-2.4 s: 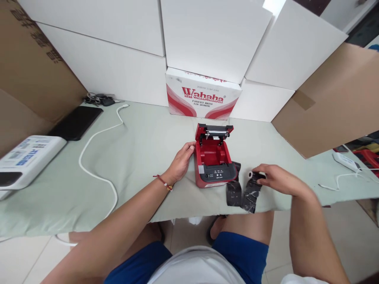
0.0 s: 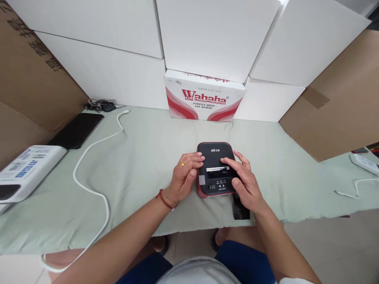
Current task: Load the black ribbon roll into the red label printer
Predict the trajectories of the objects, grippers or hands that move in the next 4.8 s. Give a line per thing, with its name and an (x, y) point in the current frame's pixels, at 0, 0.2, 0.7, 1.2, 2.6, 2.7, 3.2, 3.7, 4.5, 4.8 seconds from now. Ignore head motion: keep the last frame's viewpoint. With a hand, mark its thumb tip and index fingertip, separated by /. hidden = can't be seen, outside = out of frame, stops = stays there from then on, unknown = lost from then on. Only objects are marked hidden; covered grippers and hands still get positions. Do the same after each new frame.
black ribbon roll: (217, 174) (218, 182) (219, 184) (215, 169) (264, 174) (261, 173) (259, 172) (261, 170) (271, 159) (271, 159)
black ribbon roll: (240, 208) (240, 208) (240, 208) (240, 208) (240, 208) (240, 208) (240, 208) (240, 208) (272, 182) (217, 161)
left hand: (193, 172)/(205, 168) (195, 173)/(205, 168) (202, 177)/(197, 144) (203, 178)/(197, 141) (198, 159)/(194, 140) (197, 157)/(195, 142) (200, 157)/(200, 149) (199, 156)/(200, 150) (198, 147)/(203, 146) (186, 152)/(193, 146)
right hand: (233, 179)/(223, 161) (237, 189)/(222, 187) (235, 195)/(224, 190) (234, 195)/(224, 191) (266, 169)/(264, 167) (264, 169)/(263, 165) (260, 167)/(261, 162) (265, 166)/(267, 162) (249, 179)/(244, 171) (215, 165)/(207, 161)

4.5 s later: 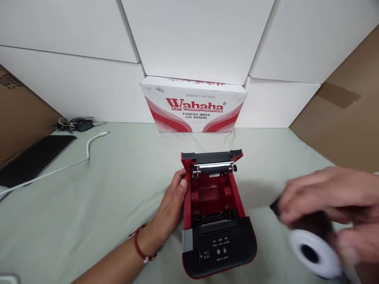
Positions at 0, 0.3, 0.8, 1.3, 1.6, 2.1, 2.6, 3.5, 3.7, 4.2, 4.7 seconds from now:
black ribbon roll: (314, 245) (215, 200) (211, 195) (211, 198) (226, 249) (224, 244) (219, 250) (216, 202) (216, 202) (218, 202) (259, 199)
left hand: (186, 176)/(197, 169) (169, 186)/(182, 172) (208, 269)/(222, 252) (212, 264)/(228, 269) outside/(210, 247) (190, 234)/(206, 224) (195, 232)/(182, 170) (194, 230)/(183, 168) (193, 233)/(186, 169) (182, 200)/(185, 165) (194, 209)/(188, 164)
right hand: (267, 221)/(257, 206) (213, 202)/(201, 195) (213, 196)/(205, 190) (228, 170)/(216, 155) (246, 226)/(228, 210) (244, 233)/(229, 222) outside/(225, 252) (271, 270)/(247, 255) (232, 197)/(225, 201) (226, 203)/(218, 197) (264, 193)/(256, 183)

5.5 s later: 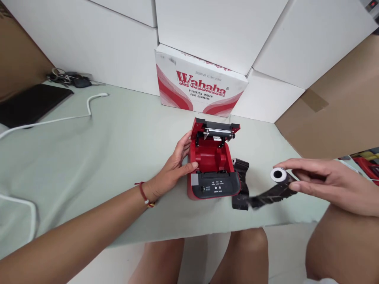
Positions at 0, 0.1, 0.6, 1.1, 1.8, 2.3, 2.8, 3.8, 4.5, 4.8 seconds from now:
black ribbon roll: (282, 180) (261, 176) (209, 159) (207, 163) (207, 163) (220, 176) (222, 186) (218, 174) (216, 187) (209, 169)
left hand: (197, 164)/(193, 131) (198, 164)/(193, 131) (199, 166)/(194, 131) (199, 165)/(194, 130) (208, 212)/(215, 177) (209, 202)/(217, 184) (209, 195)/(218, 195) (195, 182)/(203, 169) (200, 180)/(191, 131) (200, 180)/(192, 131)
right hand: (280, 181)/(269, 171) (264, 175)/(250, 166) (214, 157)/(204, 154) (225, 139)/(216, 135) (235, 168)/(227, 147) (244, 174)/(234, 151) (248, 173)/(232, 147) (240, 170)/(223, 168) (232, 208)/(214, 188) (226, 207)/(212, 190)

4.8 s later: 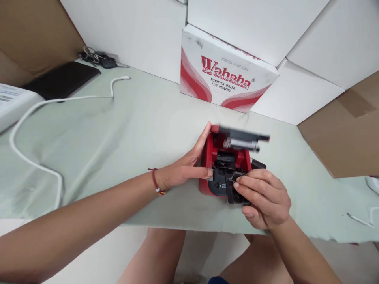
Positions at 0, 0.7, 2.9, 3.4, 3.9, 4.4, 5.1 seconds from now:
black ribbon roll: (228, 164) (229, 162) (275, 206) stops
black ribbon roll: (258, 165) (258, 165) (295, 200) (229, 152) (235, 182) stops
left hand: (217, 174)/(212, 121) (206, 138)/(207, 127) (181, 195)/(185, 185) (190, 146)/(190, 150) (218, 168)/(212, 145) (218, 187)/(228, 191) (205, 163)/(214, 153)
right hand: (246, 209)/(231, 187) (231, 159)/(229, 159) (305, 212)/(283, 188) (233, 154)/(221, 145) (277, 127)/(269, 125) (277, 166)/(254, 156) (265, 166)/(243, 167)

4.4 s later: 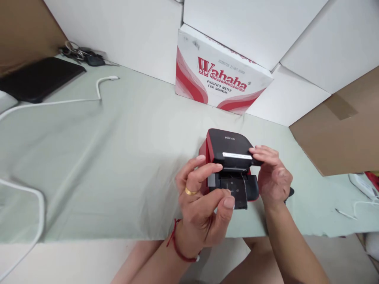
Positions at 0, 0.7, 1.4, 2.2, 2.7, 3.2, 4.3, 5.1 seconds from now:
red label printer with black lid: (230, 164) (230, 167) (227, 166) (231, 158) stops
black ribbon roll: (289, 193) (289, 193) (289, 193) (289, 193) hidden hidden (303, 203) (227, 154)
black ribbon roll: (235, 190) (235, 190) (234, 190) (224, 162) (225, 160) (282, 183) (243, 223) (243, 223)
left hand: (222, 194)/(230, 197) (208, 169)/(215, 158) (216, 174)/(202, 147) (217, 176)/(203, 150) (215, 177)/(202, 160) (215, 177)/(203, 160) (216, 177)/(204, 163) (235, 198)/(247, 187)
right hand: (277, 169)/(254, 159) (265, 169)/(243, 171) (262, 218)/(235, 199) (257, 169)/(248, 177) (227, 160)/(225, 157) (283, 183)/(274, 174) (304, 215)/(287, 191) (231, 157)/(219, 146)

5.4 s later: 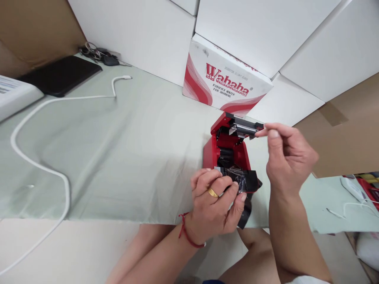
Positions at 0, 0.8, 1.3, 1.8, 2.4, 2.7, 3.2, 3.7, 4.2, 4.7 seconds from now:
red label printer with black lid: (232, 155) (234, 162) (234, 162) (233, 161) (233, 157) (233, 154) (231, 156) stops
black ribbon roll: (227, 159) (238, 171) (238, 171) (235, 180) (230, 162) (228, 161) (230, 160) (273, 195) (267, 211) (267, 211)
black ribbon roll: (245, 211) (245, 211) (245, 211) (245, 211) (245, 211) (245, 211) (245, 211) (245, 211) (251, 204) (238, 156)
left hand: (239, 195)/(248, 190) (205, 173)/(217, 146) (221, 172)/(220, 151) (219, 170)/(204, 139) (217, 173)/(203, 139) (218, 172)/(210, 154) (205, 171)/(201, 161) (201, 177)/(191, 179) (201, 176)/(192, 175) (200, 176)/(193, 175)
right hand: (272, 131)/(262, 122) (262, 176)/(244, 163) (260, 180)/(246, 164) (259, 218)/(239, 190) (261, 214)/(240, 192) (260, 159)/(249, 161) (233, 160)/(228, 156) (276, 189)/(277, 189) (256, 189)/(249, 183) (238, 157)/(229, 147)

